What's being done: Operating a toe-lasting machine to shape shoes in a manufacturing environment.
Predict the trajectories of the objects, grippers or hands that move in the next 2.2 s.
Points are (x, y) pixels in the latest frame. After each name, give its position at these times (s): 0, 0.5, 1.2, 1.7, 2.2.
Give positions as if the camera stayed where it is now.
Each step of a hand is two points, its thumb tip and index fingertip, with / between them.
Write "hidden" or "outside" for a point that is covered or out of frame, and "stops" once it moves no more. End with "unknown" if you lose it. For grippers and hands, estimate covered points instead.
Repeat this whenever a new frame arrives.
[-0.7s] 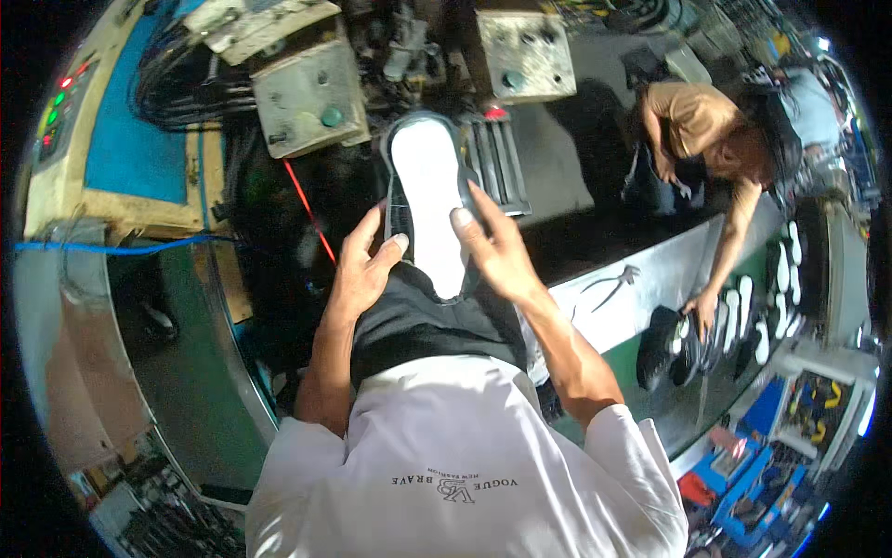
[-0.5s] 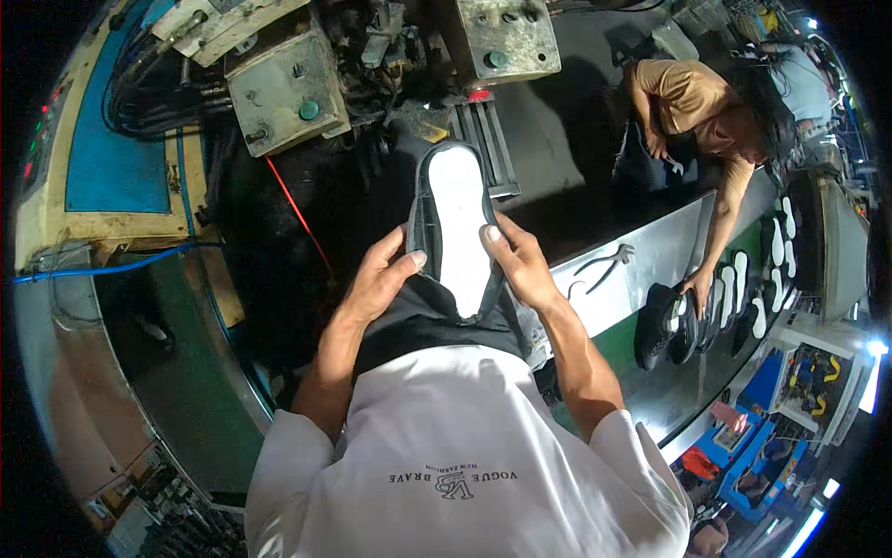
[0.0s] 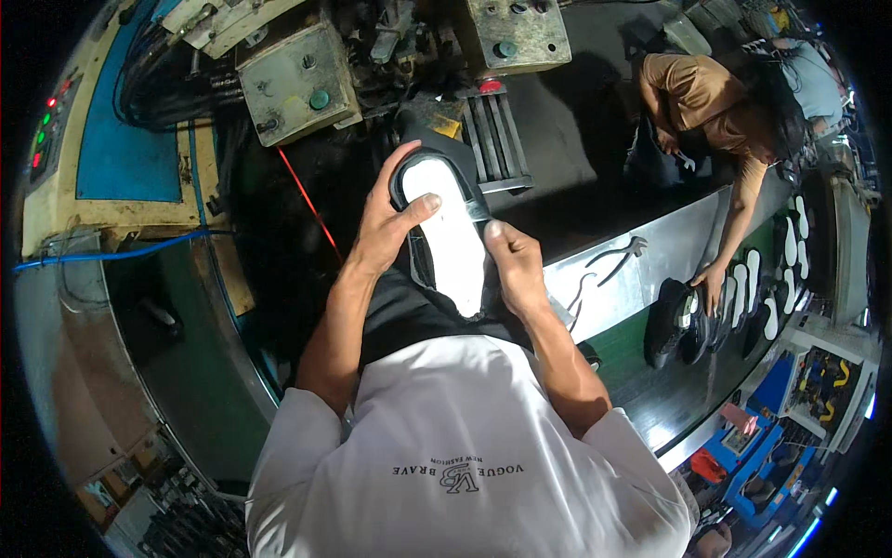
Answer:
black shoe with white insole on a last: (445, 233) (451, 240) (449, 235) (448, 234) (463, 232)
left hand: (439, 198)/(420, 149) (430, 182)/(430, 154) (429, 175)/(431, 150) (427, 194)/(436, 161) (420, 171)/(435, 152)
right hand: (483, 224)/(476, 232) (432, 210)/(443, 157) (450, 202)/(462, 155) (451, 216)/(442, 149) (454, 190)/(456, 148)

